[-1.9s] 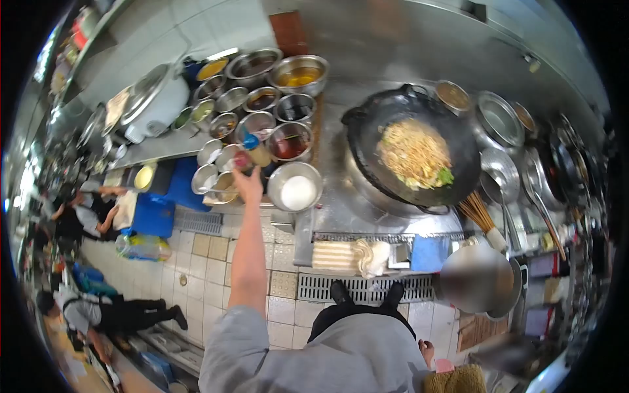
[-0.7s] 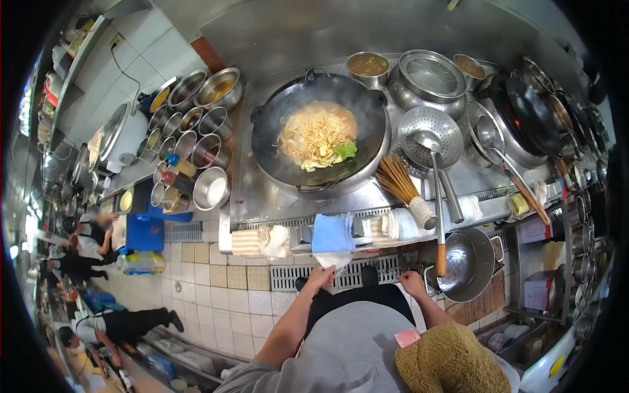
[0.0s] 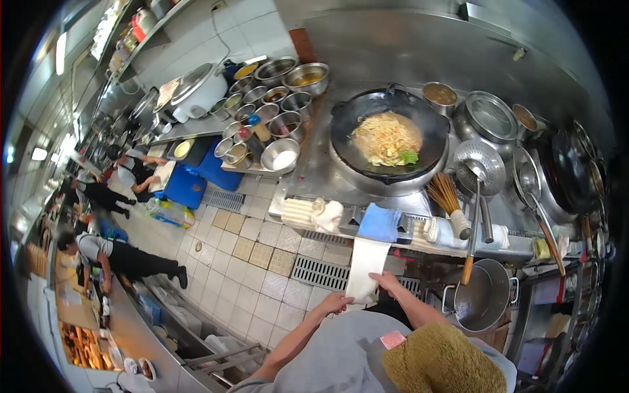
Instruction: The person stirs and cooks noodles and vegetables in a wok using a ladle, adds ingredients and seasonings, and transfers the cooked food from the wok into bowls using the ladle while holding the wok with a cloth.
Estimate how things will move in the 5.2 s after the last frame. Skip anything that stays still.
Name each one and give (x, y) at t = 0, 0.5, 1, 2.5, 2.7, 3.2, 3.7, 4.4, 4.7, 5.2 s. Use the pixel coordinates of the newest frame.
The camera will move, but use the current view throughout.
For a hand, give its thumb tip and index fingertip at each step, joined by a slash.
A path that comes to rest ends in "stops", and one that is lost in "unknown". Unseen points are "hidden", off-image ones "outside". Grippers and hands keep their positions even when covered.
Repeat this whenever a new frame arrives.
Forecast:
steel ladle with wooden handle: (476, 218) (476, 218) (476, 218) (415, 177) (414, 180) (421, 180) (430, 186) (426, 185) (426, 192) (406, 184)
white paper towel: (367, 269) (369, 273) (360, 269) (371, 247) stops
left hand: (354, 299)/(349, 303) (346, 308)/(341, 310) (334, 307)/(332, 310) (326, 313)/(323, 316) (318, 326)/(314, 326) (311, 301)/(310, 303) (309, 307)/(306, 310) (308, 307)/(306, 309) (308, 303)/(307, 304) (307, 306)/(306, 309)
right hand: (369, 275)/(369, 276) (375, 299)/(380, 303) (425, 311)/(423, 315) (438, 220)/(435, 207) (435, 228)/(433, 216) (428, 224)/(430, 210) (433, 239)/(437, 222) (448, 234)/(453, 214) (452, 243)/(457, 225) (433, 225)/(433, 208)

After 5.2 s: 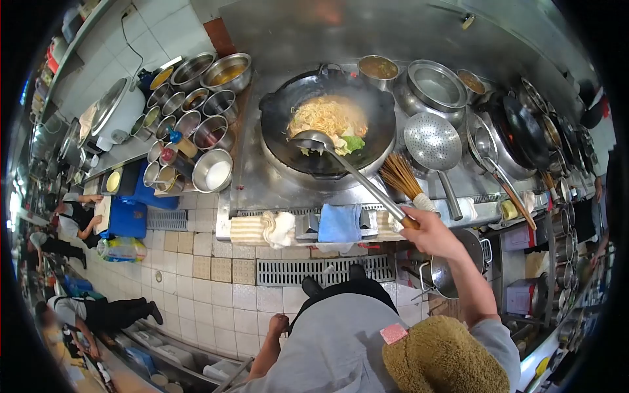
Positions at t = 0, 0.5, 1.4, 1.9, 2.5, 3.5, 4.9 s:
steel ladle with wooden handle: (362, 180) (361, 144) (362, 143) (341, 139) (387, 192) (371, 168) (386, 172)
left hand: (286, 318)/(287, 320) (287, 319)/(290, 323) (290, 326)/(290, 325) (289, 323)/(289, 323) (289, 325)/(286, 327) (289, 317)/(289, 318) (295, 299)/(295, 300)
right hand: (407, 231)/(402, 210) (411, 184)/(397, 161) (388, 188)/(385, 168) (366, 180)/(362, 161) (436, 246)/(435, 217) (385, 231)/(392, 207) (403, 239)/(409, 213)

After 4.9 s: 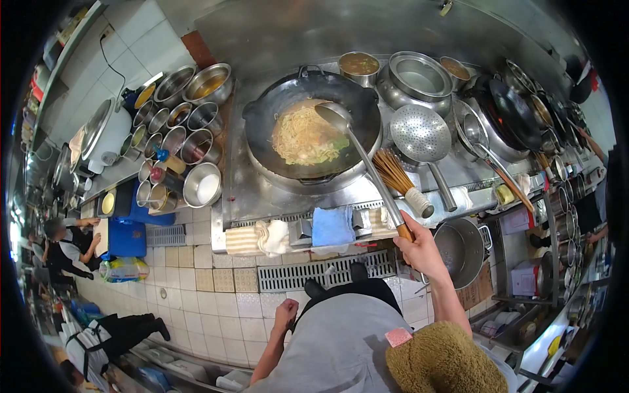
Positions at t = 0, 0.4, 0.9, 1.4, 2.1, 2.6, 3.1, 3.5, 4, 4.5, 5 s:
steel ladle with wooden handle: (371, 172) (363, 170) (364, 172) (367, 176) (350, 179) (352, 142) (342, 143) (358, 156) (377, 168) (382, 189) (421, 189)
left hand: (297, 305)/(297, 305) (298, 294)/(297, 294) (296, 293)/(296, 293) (287, 288)/(288, 288) (291, 279)/(292, 278) (289, 296)/(290, 295) (292, 294)/(292, 293) (293, 286)/(294, 285) (314, 245)/(314, 237) (331, 249)/(332, 241) (322, 281)/(323, 275)
right hand: (395, 238)/(400, 211) (389, 225)/(393, 201) (390, 229)/(392, 203) (393, 228)/(394, 205) (393, 224)/(389, 197) (409, 176)/(389, 157) (398, 182)/(382, 162) (419, 196)/(403, 177) (397, 234)/(401, 213) (412, 261)/(415, 235) (426, 244)/(433, 219)

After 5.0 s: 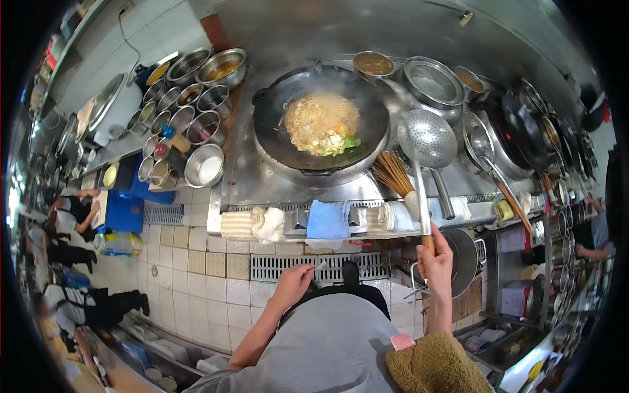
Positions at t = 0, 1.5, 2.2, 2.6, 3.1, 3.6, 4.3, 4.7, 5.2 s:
steel ladle with wooden handle: (421, 192) hidden hidden hidden hidden hidden (435, 193) stops
bunch of green scallion pieces: hidden hidden hidden hidden hidden (120, 124) (128, 121) stops
left hand: (311, 273)/(313, 267) (274, 327)/(273, 323) (194, 338)/(194, 334) (176, 313)/(177, 310) (135, 242)/(135, 238) (122, 142)/(121, 136) (143, 118)/(147, 117) (136, 117)/(138, 115) (131, 114)/(133, 113)
right hand: (420, 248)/(429, 223) (308, 254)/(301, 238) (348, 299)/(352, 297) (270, 278)/(272, 278) (256, 266)/(260, 267) (233, 279)/(237, 283) (187, 280)/(189, 282) (185, 272)/(191, 273) (185, 281)/(188, 285)

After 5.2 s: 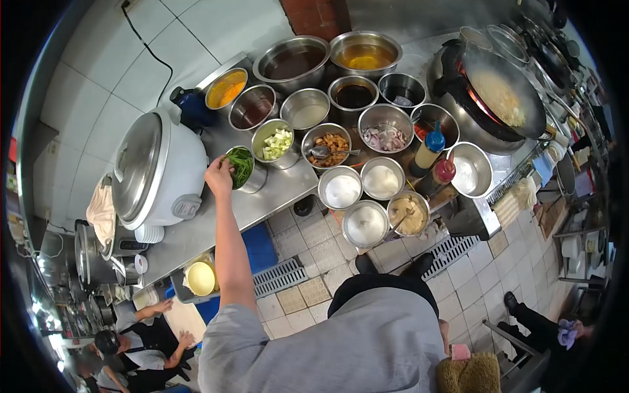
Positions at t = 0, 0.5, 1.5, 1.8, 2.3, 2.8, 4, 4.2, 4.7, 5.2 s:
steel ladle with wooden handle: (547, 128) (547, 128) (547, 128) (547, 128) (547, 128) (547, 128) (555, 114) (550, 127) (537, 134) (535, 133)
bunched white cloth: (525, 193) (525, 193) (525, 193) (525, 193) (525, 193) (525, 193) (523, 189) (530, 189) (540, 161) (530, 142)
bunch of green scallion pieces: (236, 164) (224, 163) (438, 41) (503, 61) (533, 75) (537, 69) hidden hidden hidden hidden
noodles with vegetables: (497, 98) (497, 98) (497, 98) (497, 98) (497, 98) (497, 98) (497, 98) (497, 98) (508, 100) (513, 99)
left hand: (226, 159)/(226, 155) (213, 166)/(212, 163) (422, 37)/(418, 35) (497, 52)/(493, 47) (532, 64)/(529, 60) (537, 58)/(533, 55) (538, 190)/(527, 179) (541, 185)/(532, 179) (547, 152)/(544, 152) (533, 132)/(535, 133)
right hand: (435, 319)/(434, 321) (437, 321)/(437, 320) (466, 343)/(464, 342) (470, 339)/(468, 339) (523, 301)/(520, 300) (541, 269)/(538, 272) (581, 151)/(577, 143) (581, 155)/(575, 146) (577, 155)/(570, 149) (577, 153)/(569, 143)

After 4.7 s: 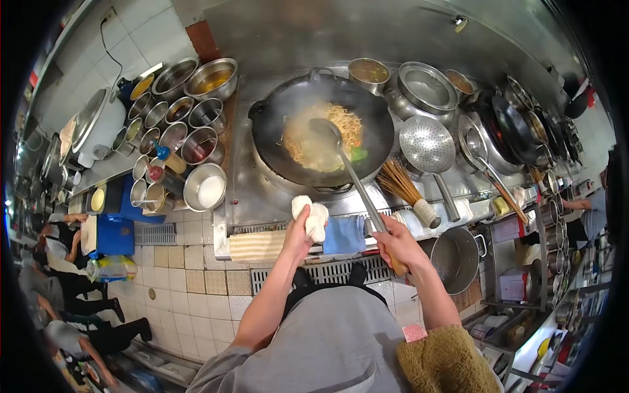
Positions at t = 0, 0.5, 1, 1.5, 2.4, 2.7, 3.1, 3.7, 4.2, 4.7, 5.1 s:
steel ladle with wooden handle: (360, 189) (365, 185) (369, 184) (371, 173) (386, 211) (371, 179) (369, 165) (394, 173) (379, 154) (349, 161) (379, 204)
large black wok: (322, 131) (325, 130) (329, 141) (333, 150) (331, 156) (332, 151) (331, 152) (324, 129) stops
bunched white cloth: (311, 217) (321, 192) (326, 206) (331, 224) (328, 217) (326, 229) (326, 232) (314, 191) (300, 230) (291, 253) (288, 260)
noodles with vegetables: (322, 138) (327, 137) (326, 141) (330, 137) (334, 152) (330, 132) (331, 128) (328, 132) (320, 135) (325, 140) (337, 135)
left hand: (305, 206)/(318, 208) (318, 178)/(328, 182) (325, 199)/(330, 199) (332, 217)/(335, 215) (328, 201)/(333, 203) (329, 222)/(330, 220) (327, 222)/(329, 219) (315, 182)/(317, 183) (299, 217)/(308, 218) (286, 245)/(297, 239) (285, 251)/(294, 243)
right hand: (374, 234)/(370, 220) (387, 234)/(383, 212) (407, 234)/(403, 209) (403, 223)/(403, 197) (439, 268)/(429, 241) (410, 232)/(408, 206) (414, 222)/(410, 193) (428, 227)/(426, 200) (387, 196)/(386, 178) (391, 196)/(381, 172) (428, 254)/(423, 227)

